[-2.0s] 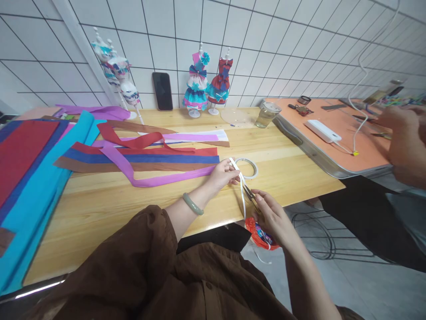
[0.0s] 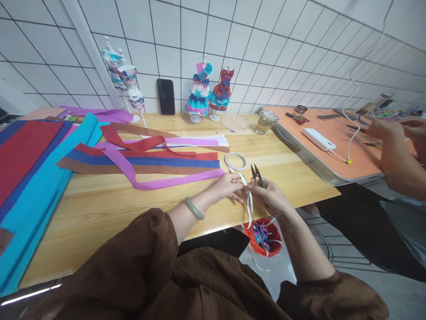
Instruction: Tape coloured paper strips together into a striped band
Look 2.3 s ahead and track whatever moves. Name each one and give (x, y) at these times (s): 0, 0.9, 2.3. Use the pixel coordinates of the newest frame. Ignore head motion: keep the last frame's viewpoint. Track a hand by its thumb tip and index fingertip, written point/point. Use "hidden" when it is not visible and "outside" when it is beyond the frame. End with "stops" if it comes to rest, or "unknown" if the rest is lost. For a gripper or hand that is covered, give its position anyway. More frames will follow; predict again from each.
small black thread snips: (258, 178) (259, 175) (266, 177)
left hand: (245, 188)/(250, 180) (244, 189)/(249, 183) (243, 180)/(243, 169)
right hand: (247, 186)/(253, 187) (246, 183)/(253, 182) (255, 180)/(256, 178)

